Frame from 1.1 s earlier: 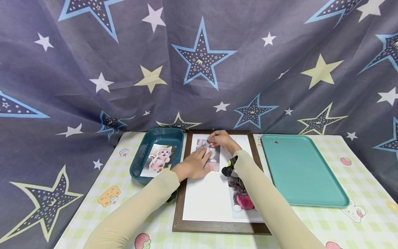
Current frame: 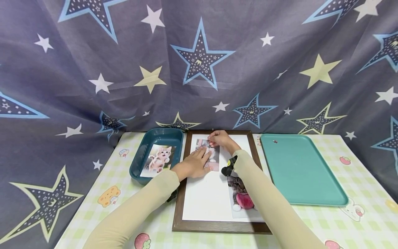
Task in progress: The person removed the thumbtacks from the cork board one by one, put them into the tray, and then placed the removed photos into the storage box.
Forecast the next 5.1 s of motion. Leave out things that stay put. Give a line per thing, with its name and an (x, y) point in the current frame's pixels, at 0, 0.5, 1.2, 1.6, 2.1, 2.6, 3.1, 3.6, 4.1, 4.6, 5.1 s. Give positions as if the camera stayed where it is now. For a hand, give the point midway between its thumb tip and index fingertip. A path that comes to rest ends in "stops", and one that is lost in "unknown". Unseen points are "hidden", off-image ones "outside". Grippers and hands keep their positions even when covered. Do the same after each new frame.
red thumbtack: (208, 140) (208, 139) (209, 136) (215, 132) (232, 129) (253, 129) (271, 134) (277, 140) (278, 145) stops
right hand: (204, 139) (203, 138) (204, 134) (210, 130) (227, 127) (247, 126) (263, 132) (270, 137) (272, 142) stops

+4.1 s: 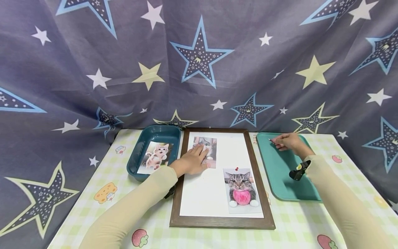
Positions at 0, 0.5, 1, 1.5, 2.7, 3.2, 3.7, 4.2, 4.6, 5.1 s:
right hand: (267, 141) (267, 143) (266, 143) (266, 143) (267, 142) (266, 141) (253, 130) (231, 132) (221, 136) (216, 137)

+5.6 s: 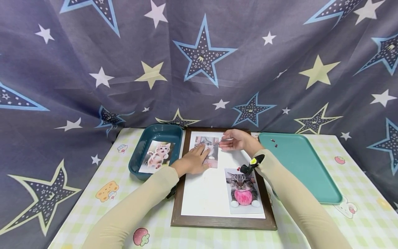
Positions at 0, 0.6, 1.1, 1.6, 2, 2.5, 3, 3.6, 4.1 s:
right hand: (217, 137) (217, 135) (217, 136) (216, 137) (214, 140) (212, 143) (209, 146) stops

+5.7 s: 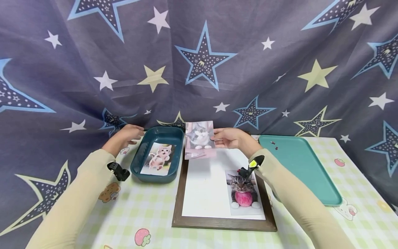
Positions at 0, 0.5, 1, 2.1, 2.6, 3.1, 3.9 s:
pink photo of a gray and white cat: (200, 140) (193, 141) (186, 140) (179, 141) (175, 143) (173, 145) (170, 147)
left hand: (140, 132) (138, 140) stops
right hand: (205, 135) (196, 135) (189, 133) (181, 134) (176, 138) (173, 139) (171, 139)

